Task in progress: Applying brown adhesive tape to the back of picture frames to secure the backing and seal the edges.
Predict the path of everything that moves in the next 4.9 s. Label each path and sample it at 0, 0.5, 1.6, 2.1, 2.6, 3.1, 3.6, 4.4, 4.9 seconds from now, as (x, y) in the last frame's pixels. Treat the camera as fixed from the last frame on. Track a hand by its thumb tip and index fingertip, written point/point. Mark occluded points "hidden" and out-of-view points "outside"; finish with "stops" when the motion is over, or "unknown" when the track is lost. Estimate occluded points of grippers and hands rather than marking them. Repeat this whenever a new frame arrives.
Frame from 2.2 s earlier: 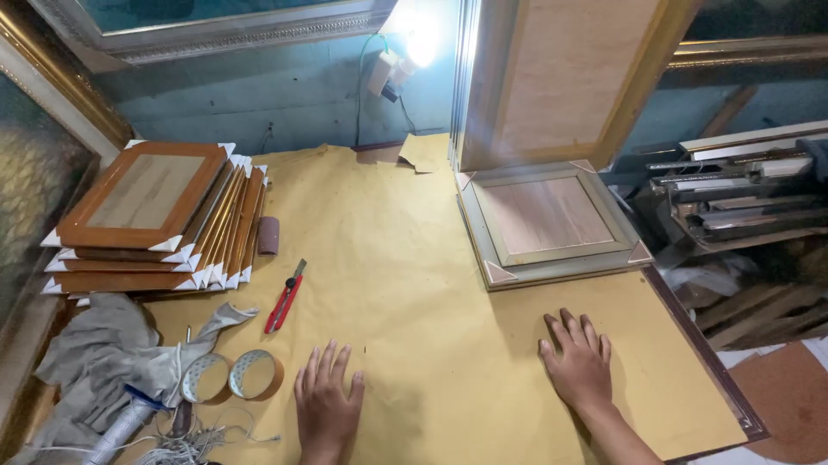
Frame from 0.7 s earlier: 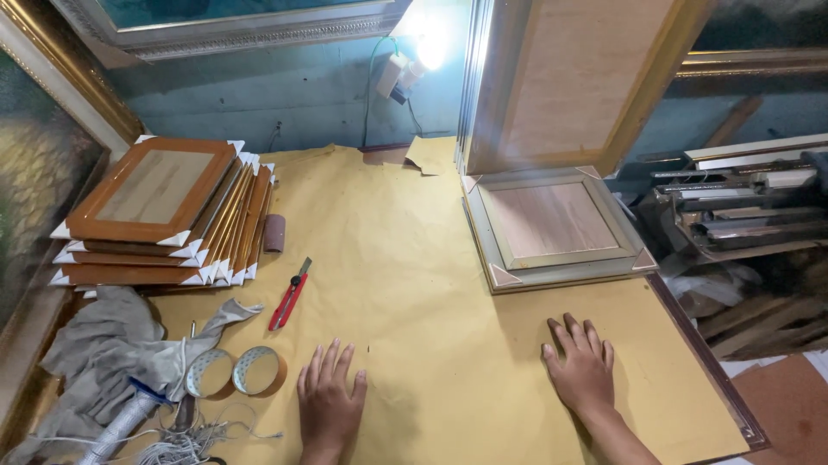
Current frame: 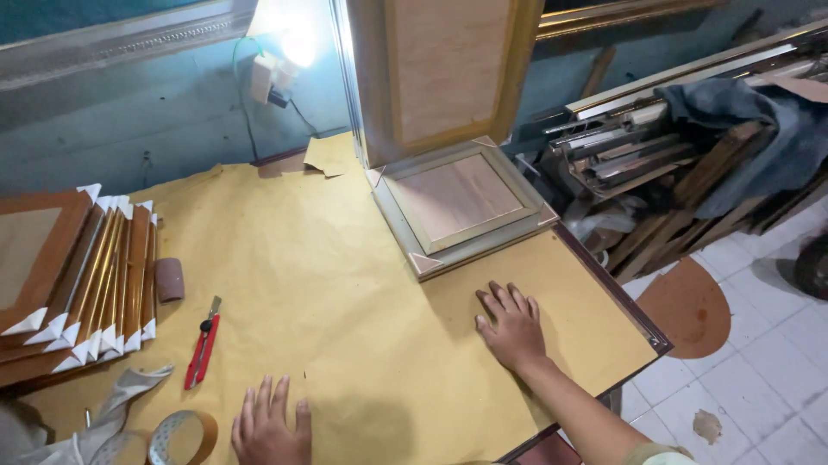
grey-green picture frame with flush plywood backing: (459, 204) (461, 203) (381, 278) (337, 365) (346, 352) (346, 351) (349, 317) stops
grey-beige cloth tool bag: hidden hidden hidden hidden (606, 404) (606, 404) (606, 404) (618, 402) (610, 372)
left hand: (301, 402)/(285, 378) (302, 404)/(287, 379) (283, 371)/(318, 362) (273, 435)/(276, 438) (286, 419)/(235, 413) (292, 421)/(247, 400) (414, 411)/(411, 413) (681, 444)/(669, 456) (602, 412)/(624, 393)
right hand: (479, 319)/(478, 295) (497, 240)/(498, 249) (441, 327)/(440, 339) (452, 339)/(458, 350) (426, 367)/(463, 374) (433, 365)/(422, 337) (646, 379)/(642, 369) (625, 390)/(615, 380) (615, 395)/(634, 389)

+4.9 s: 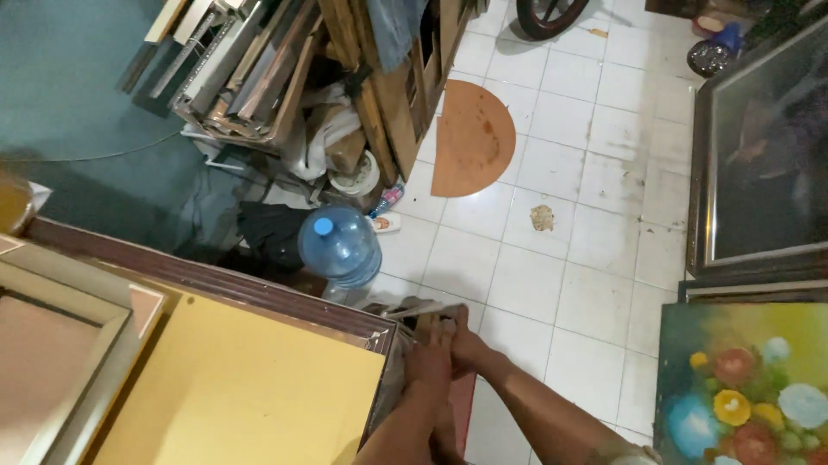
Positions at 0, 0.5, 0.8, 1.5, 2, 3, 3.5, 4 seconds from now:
small blue and metal stapler: hidden hidden hidden hidden hidden (454, 348) (388, 429) outside
grey-beige cloth tool bag: (418, 323) (439, 322) (428, 333) (432, 322) (430, 338) (432, 327) stops
left hand: (437, 366)/(446, 325) (444, 363)/(446, 369) (452, 418)/(455, 365) (457, 385)/(467, 381) (456, 377)/(462, 375) (456, 381)/(463, 363) outside/(385, 451) outside
right hand: (430, 354)/(450, 316) (472, 331)/(498, 299) (434, 345)/(416, 343) (445, 345)/(459, 328) (459, 355)/(458, 354) (464, 312)/(449, 323) (391, 364)/(387, 396) outside

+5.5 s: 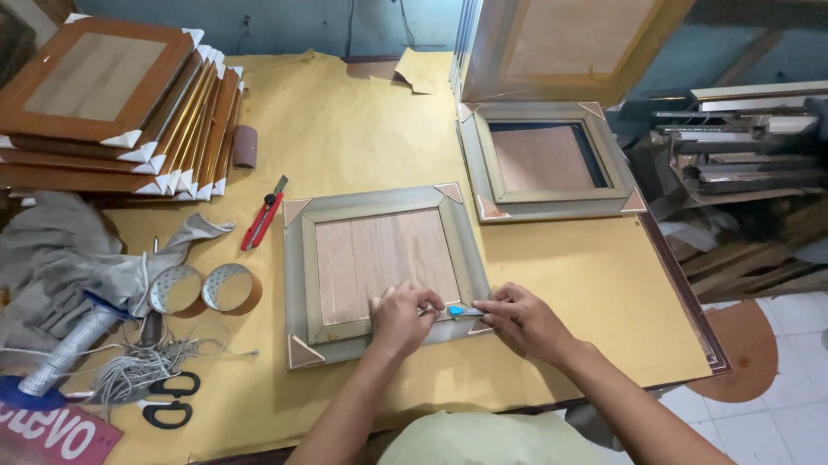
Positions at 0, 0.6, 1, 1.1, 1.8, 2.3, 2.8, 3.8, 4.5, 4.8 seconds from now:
small blue and metal stapler: (466, 311) (472, 319) (473, 319) (472, 318) (474, 301) (487, 299) (530, 302) (550, 299) (611, 317) (638, 325)
left hand: (437, 313)/(438, 310) (456, 318)/(449, 316) (462, 319)/(448, 313) (464, 317)/(449, 313) (485, 313)/(484, 294) (480, 307)/(485, 306) (536, 308)/(537, 299) (551, 307)/(544, 300) (616, 322)/(624, 322) (640, 327)/(647, 321)
right hand: (489, 318)/(478, 307) (489, 323)/(481, 309) (488, 322)/(480, 310) (488, 320)/(479, 309) (490, 296)/(477, 293) (496, 309)/(484, 290) (579, 299)/(576, 297) (554, 299)/(557, 302) (643, 321)/(632, 305) (649, 328)/(664, 332)

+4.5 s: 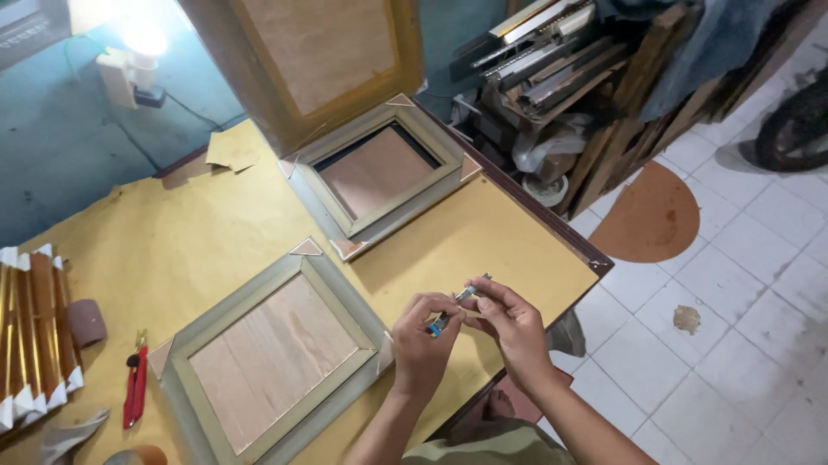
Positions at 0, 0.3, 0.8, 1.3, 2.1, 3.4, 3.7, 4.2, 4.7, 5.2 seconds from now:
small blue and metal stapler: (453, 310) (487, 297) (457, 300) (419, 314) (413, 314) (403, 323) (403, 321) (389, 320) (394, 327) (381, 332)
left hand: (458, 313)/(459, 312) (482, 303)/(481, 297) (456, 308)/(454, 293) (426, 327)/(423, 321) (411, 327)/(410, 312) (409, 324)/(402, 313) (403, 321)/(395, 311) (388, 326)/(381, 317) (396, 340)/(392, 320) (405, 333)/(373, 341)
right hand: (480, 298)/(471, 284) (502, 292)/(519, 285) (478, 288)/(459, 274) (426, 314)/(415, 296) (434, 313)/(418, 305) (427, 318)/(421, 298) (444, 301)/(415, 297) (422, 315)/(389, 302) (402, 319)/(393, 307) (404, 320)/(379, 328)

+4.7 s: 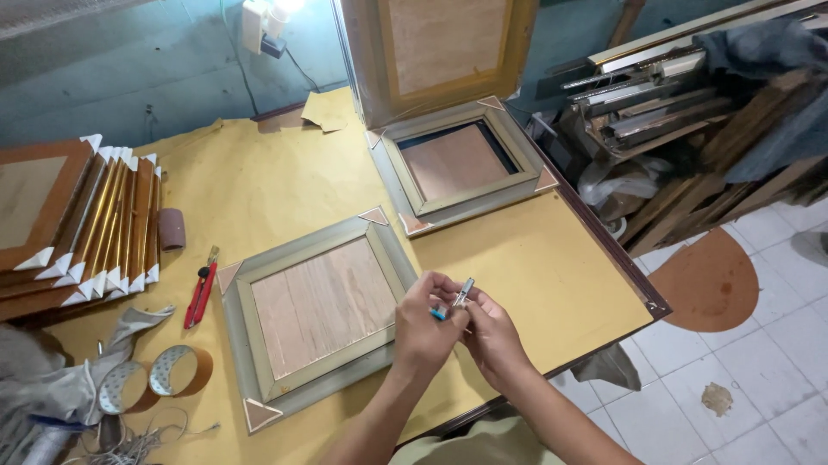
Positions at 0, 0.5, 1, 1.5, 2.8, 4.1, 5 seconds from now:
small blue and metal stapler: (454, 302) (441, 303) (444, 322) (418, 315) (428, 326) (417, 310) (428, 327)
left hand: (457, 313)/(457, 294) (464, 309)/(434, 308) (388, 308)/(365, 309) (387, 346)/(385, 344) (389, 340)/(380, 341) (374, 343)/(370, 329) (389, 334)/(348, 302)
right hand: (462, 298)/(453, 286) (466, 297)/(438, 301) (442, 313)/(436, 323) (422, 307)/(421, 322) (417, 337)/(408, 328) (423, 318)/(413, 306) (417, 340)/(404, 331)

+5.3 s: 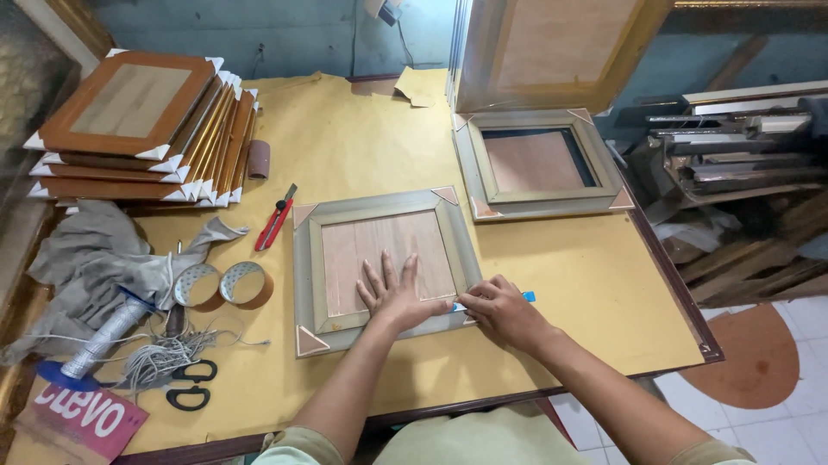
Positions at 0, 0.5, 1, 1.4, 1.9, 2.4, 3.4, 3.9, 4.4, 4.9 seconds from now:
small blue and metal stapler: (486, 302) (487, 303) (488, 301) (495, 259) (486, 283) (483, 282) (462, 280) (396, 313) (386, 315) (390, 316)
left hand: (456, 305)/(413, 259) (450, 307)/(414, 259) (449, 308)/(415, 259) (431, 296)/(423, 270) (460, 303)/(451, 312) (450, 291)/(449, 293) (347, 306)/(320, 271) (328, 314)/(323, 279) (325, 314)/(319, 279) (340, 326)/(314, 277)
right hand: (470, 312)/(459, 301) (472, 313)/(459, 302) (472, 314)/(463, 306) (496, 272)/(495, 264) (480, 298)/(481, 285) (482, 298)/(484, 284) (458, 285)/(460, 277) (385, 320)/(373, 309) (369, 324)/(360, 314) (367, 327)/(361, 318)

